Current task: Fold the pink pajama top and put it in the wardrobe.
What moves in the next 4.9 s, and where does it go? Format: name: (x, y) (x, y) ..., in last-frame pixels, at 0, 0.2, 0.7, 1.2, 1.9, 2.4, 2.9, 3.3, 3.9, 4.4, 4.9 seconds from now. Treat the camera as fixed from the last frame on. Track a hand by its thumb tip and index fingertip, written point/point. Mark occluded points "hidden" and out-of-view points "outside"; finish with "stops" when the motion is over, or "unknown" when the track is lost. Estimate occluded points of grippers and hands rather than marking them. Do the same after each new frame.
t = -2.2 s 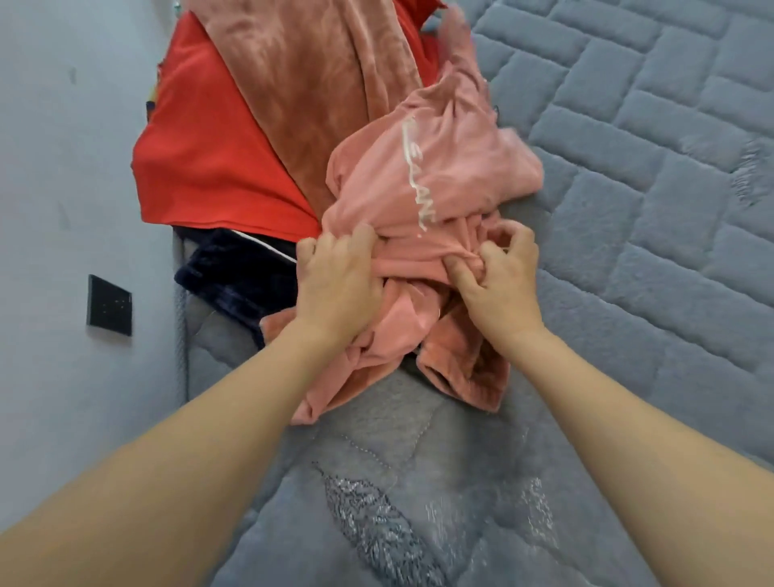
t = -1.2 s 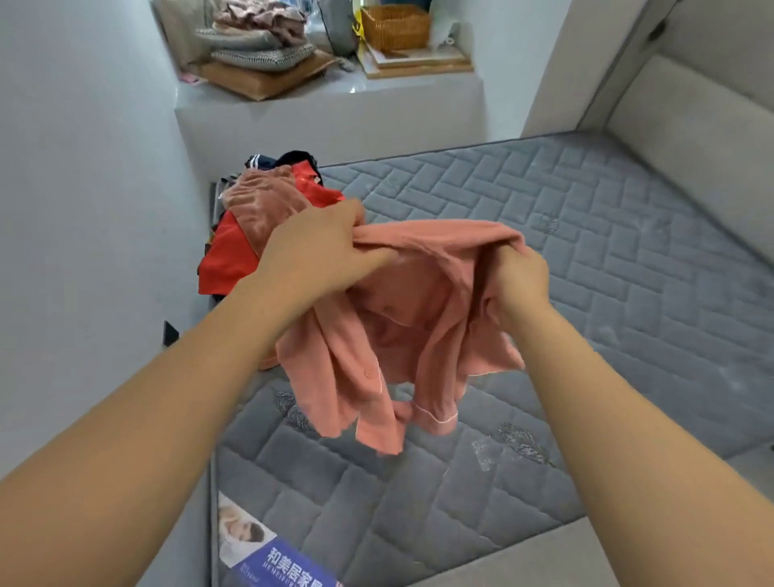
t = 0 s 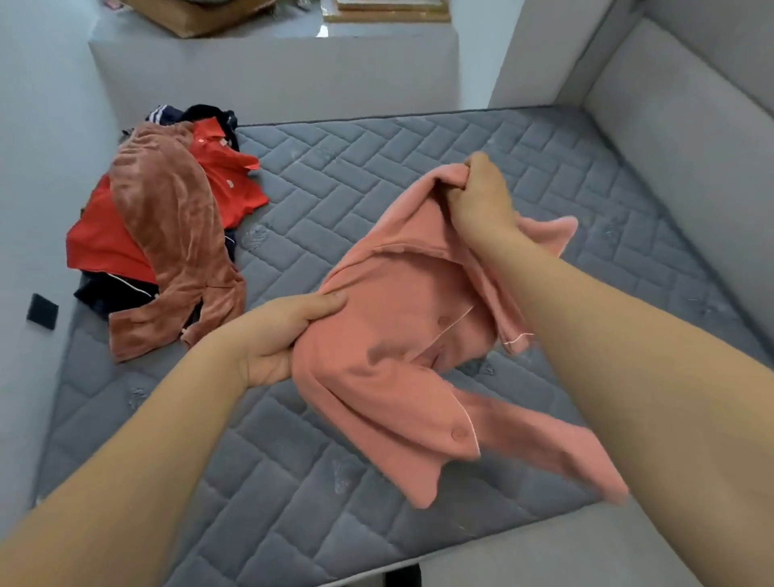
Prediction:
pink pajama top: (405, 333) (348, 354) (361, 387) (338, 370) (344, 373) (336, 363) (342, 357) (338, 352) (344, 342) (349, 349) (360, 360)
left hand: (346, 301)/(367, 309) (285, 368)/(290, 376) (364, 358)/(359, 335) (272, 325)/(278, 318) (307, 311)/(309, 311) (325, 329)/(316, 301) (327, 312)/(328, 303) (291, 309)/(285, 305) (323, 383)/(301, 369) (357, 422)/(362, 421) (370, 400)/(372, 396)
right hand: (452, 183)/(460, 176) (340, 274)/(352, 249) (409, 342)/(427, 327) (386, 321)/(391, 309) (377, 305)/(386, 313) (364, 339)/(366, 341) (385, 334)/(384, 328) (411, 331)/(419, 325) (401, 347)/(418, 328) (429, 377)/(431, 378) (451, 373)/(451, 368)

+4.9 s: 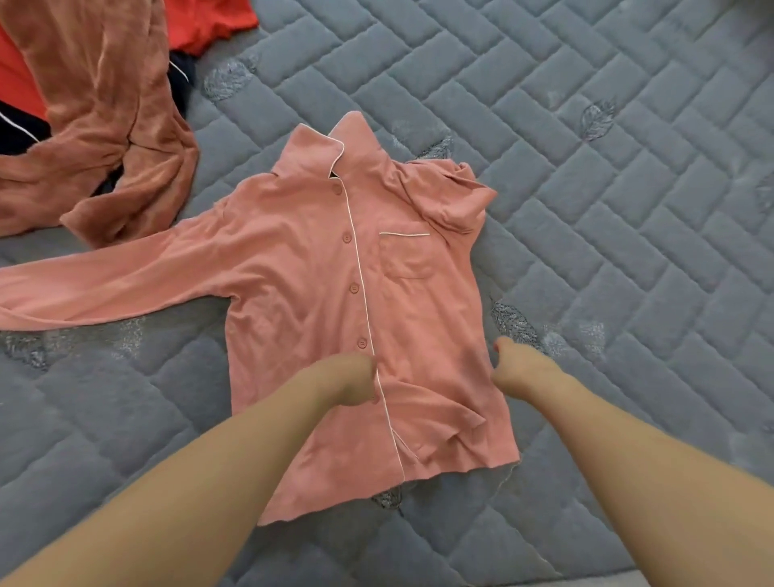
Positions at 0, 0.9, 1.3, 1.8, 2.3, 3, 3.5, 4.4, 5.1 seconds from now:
pink pajama top: (360, 315) (348, 261) (353, 245) (351, 256) (391, 265) (399, 268) (375, 307) (361, 311) (357, 320)
left hand: (364, 383)/(368, 373) (412, 248)/(409, 185) (412, 254)/(410, 192) (416, 256)/(410, 189) (482, 247)/(468, 193) (515, 279)/(504, 233) (450, 335)/(446, 293) (398, 487)/(394, 483) (329, 293)/(314, 255)
right hand: (499, 367)/(499, 356) (465, 183)/(465, 165) (485, 185)/(494, 185) (481, 198)/(492, 188) (644, 218)/(663, 201) (655, 208)/(663, 208) (473, 345)/(477, 347) (510, 413)/(511, 398) (369, 270)/(376, 238)

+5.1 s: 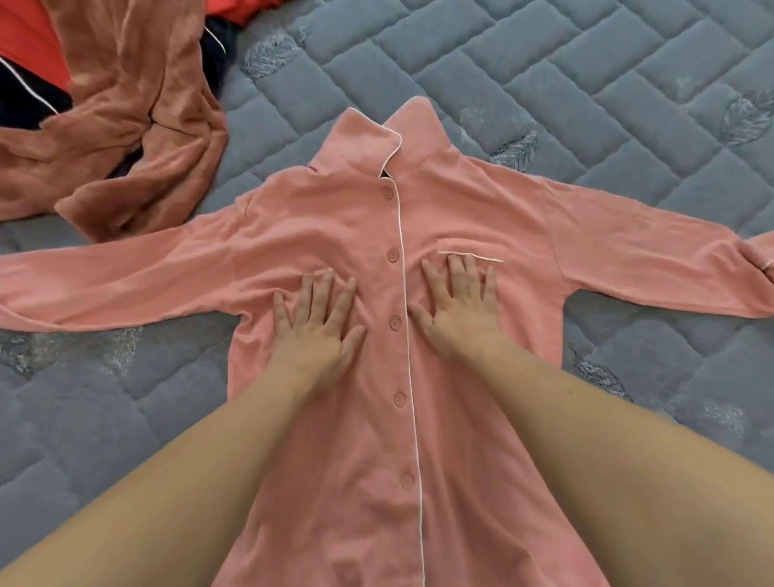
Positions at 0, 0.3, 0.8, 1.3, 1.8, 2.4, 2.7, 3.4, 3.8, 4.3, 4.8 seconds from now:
pink pajama top: (393, 363) (396, 320) (398, 278) (396, 286) (398, 333) (296, 372) (222, 348) (175, 316) (326, 317) (412, 346) (419, 339)
left hand: (360, 324)/(347, 274) (368, 218)/(352, 176) (353, 154)/(334, 138) (342, 160)/(348, 132) (321, 256)/(331, 248) (22, 335)/(2, 341) outside (14, 325)/(18, 335) (228, 247)/(213, 233) (402, 264)/(394, 237) (442, 256)/(401, 206)
right hand: (414, 299)/(429, 259) (409, 181)/(440, 160) (427, 145)/(450, 135) (432, 154)/(436, 142) (469, 241)/(458, 236) (130, 262)/(136, 232) outside/(14, 249) outside (242, 120)/(257, 129) (513, 243)/(518, 228) (478, 249)/(495, 210)

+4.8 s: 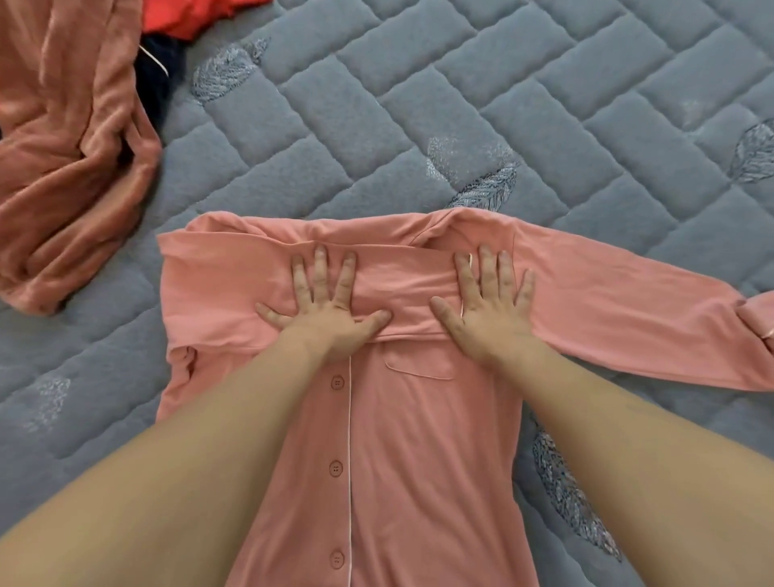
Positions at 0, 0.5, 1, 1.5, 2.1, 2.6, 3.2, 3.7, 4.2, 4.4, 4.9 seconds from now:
pink pajama top: (363, 399) (340, 391) (411, 405) (378, 429) (336, 432) (348, 409) (344, 438) (349, 430) (330, 464) (317, 459) (320, 348)
left hand: (391, 309)/(350, 251) (476, 322)/(455, 256) (635, 401)/(619, 328) (603, 364)/(602, 320) (224, 287)/(242, 303) (187, 297)/(184, 294) (250, 373)/(255, 359) (233, 517)/(154, 513) (164, 586)/(187, 560) (124, 545)/(140, 537) (104, 282)/(112, 271)
right hand: (435, 298)/(460, 252) (673, 356)/(703, 331) outside outside (317, 326)/(316, 271) (415, 301)/(456, 276) (395, 403)/(408, 345) (453, 521)/(507, 527) outside (485, 509)/(482, 515) (561, 275)/(541, 251)

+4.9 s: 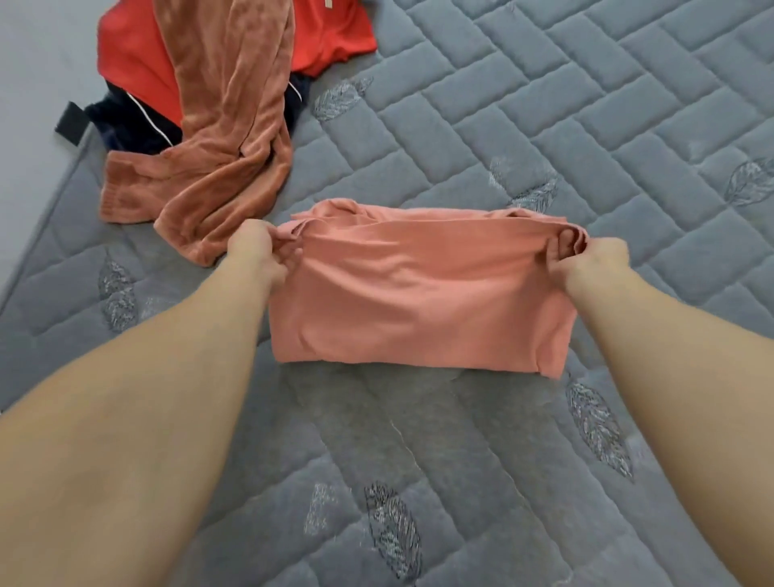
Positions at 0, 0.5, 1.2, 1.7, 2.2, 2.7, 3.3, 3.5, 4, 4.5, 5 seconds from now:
pink pajama top: (423, 290) (420, 289) (416, 284) (384, 301) (41, 237) (277, 338) (404, 401) (371, 384) (370, 383) (308, 400) hidden
left hand: (277, 237)/(286, 229) (314, 211)/(297, 222) (315, 262)/(314, 275) (312, 306)/(315, 311) outside (331, 411)/(337, 398) (392, 405)/(385, 408) (306, 375)/(300, 394) (314, 386)/(301, 392) (273, 406)/(275, 402) unknown
right hand: (595, 249)/(583, 231) (482, 238)/(499, 207) (394, 226)/(403, 206) (312, 233)/(322, 230) outside (379, 244)/(368, 256) (464, 310)/(459, 316) (383, 288)/(378, 289) (337, 304)/(371, 291) (311, 319)/(306, 312) unknown

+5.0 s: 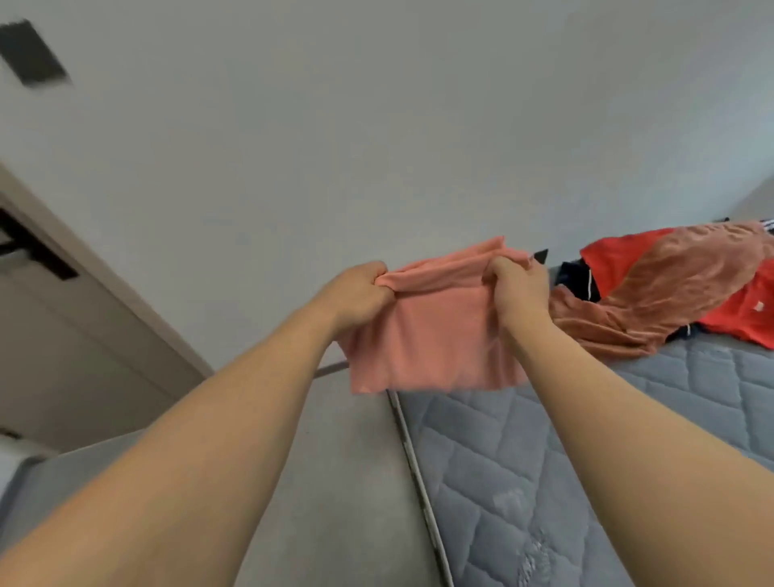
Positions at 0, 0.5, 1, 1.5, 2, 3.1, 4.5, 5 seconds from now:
pink pajama top: (438, 327) outside hidden hidden hidden hidden hidden hidden
left hand: (387, 289)/(381, 295) outside unknown
right hand: (490, 273)/(487, 272) outside unknown

